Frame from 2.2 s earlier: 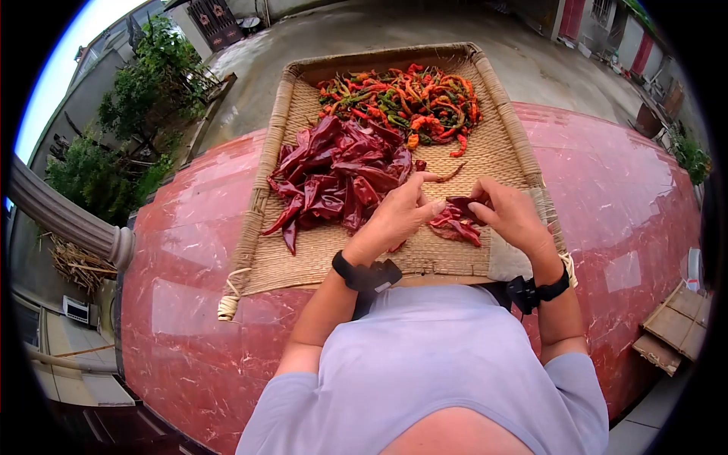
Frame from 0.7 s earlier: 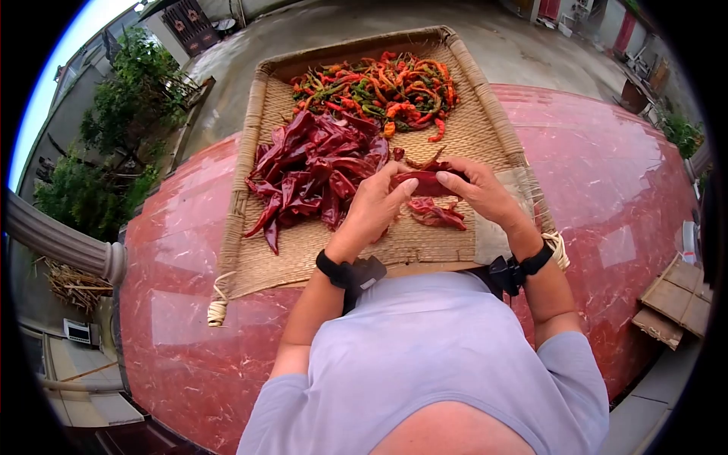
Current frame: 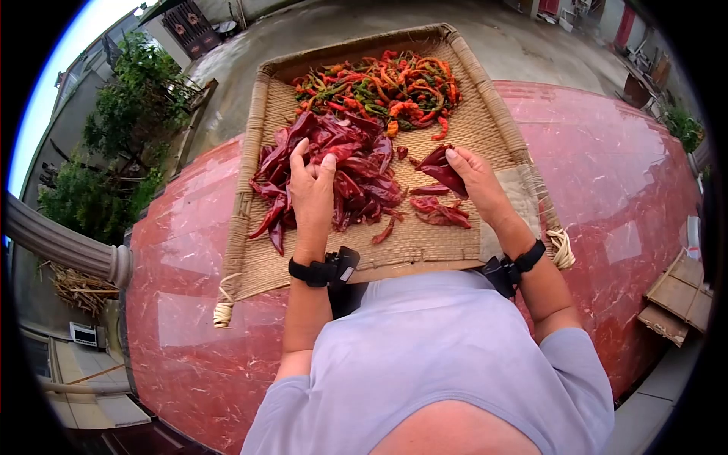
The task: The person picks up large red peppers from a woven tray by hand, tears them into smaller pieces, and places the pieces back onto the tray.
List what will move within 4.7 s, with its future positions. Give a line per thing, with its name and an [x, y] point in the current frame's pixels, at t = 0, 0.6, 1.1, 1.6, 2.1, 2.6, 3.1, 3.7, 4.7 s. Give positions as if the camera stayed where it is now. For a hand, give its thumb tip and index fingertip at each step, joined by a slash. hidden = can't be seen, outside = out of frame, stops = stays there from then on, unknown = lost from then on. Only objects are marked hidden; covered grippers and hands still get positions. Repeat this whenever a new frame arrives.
large dark red pepper: [442, 173] [434, 189] [410, 180] [373, 188] [373, 188] [373, 188] [373, 188] [373, 188] hidden
slender dark red pepper: hidden hidden hidden [433, 189] [420, 181] [433, 188] [424, 167] hidden hidden
left hand: [335, 155]/[322, 145] [355, 172]/[346, 160] [391, 175]/[394, 174] [348, 167]/[328, 143] [411, 181]/[410, 174] [326, 159]/[312, 153] [392, 176]/[387, 158] [317, 156]/[293, 143] [379, 169]/[376, 165]
right hand: [447, 151]/[439, 164] [435, 162]/[425, 175] [438, 149]/[420, 162] [459, 210]/[460, 202] [426, 190]/[422, 184] [454, 186]/[451, 175] [446, 170]/[444, 167] [437, 204]/[437, 192] [449, 220]/[448, 209]

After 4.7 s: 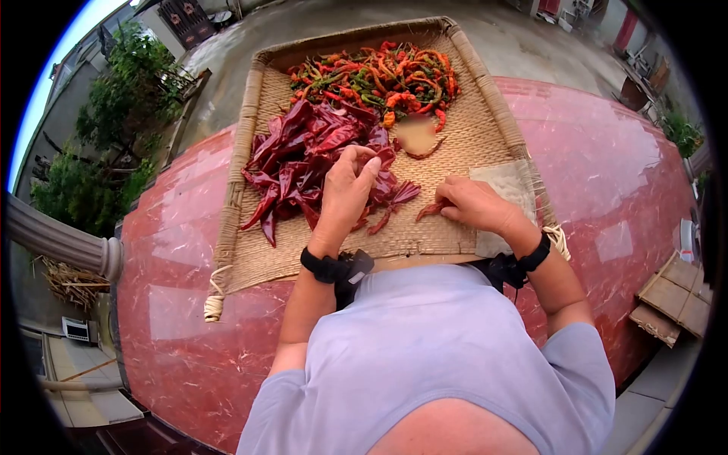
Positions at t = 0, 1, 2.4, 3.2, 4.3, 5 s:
pointed dark red pepper piece: hidden hidden [411, 157] [395, 167] [436, 175] [436, 175]
left hand: [377, 159]/[373, 156] [409, 200]/[409, 195] [389, 175]/[384, 161] [383, 171]/[381, 162] [380, 186]/[376, 180] [380, 185]/[384, 169]
right hand: [446, 213]/[445, 202] [475, 156]/[472, 145] [423, 156]/[415, 152] [409, 163]/[403, 157] [455, 132]/[459, 128] [468, 135]/[467, 129]

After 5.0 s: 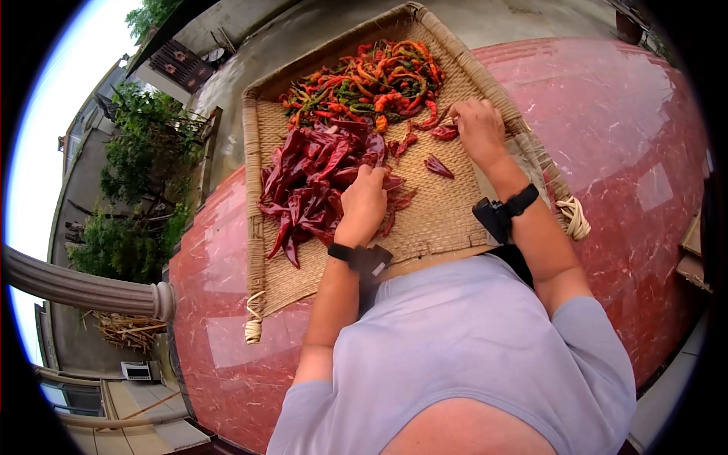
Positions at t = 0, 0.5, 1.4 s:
left hand: [381, 192]/[382, 175] [401, 174]/[397, 168] [354, 176]/[355, 174]
right hand: [458, 119]/[456, 114] [406, 168]/[404, 165] [461, 120]/[461, 104]

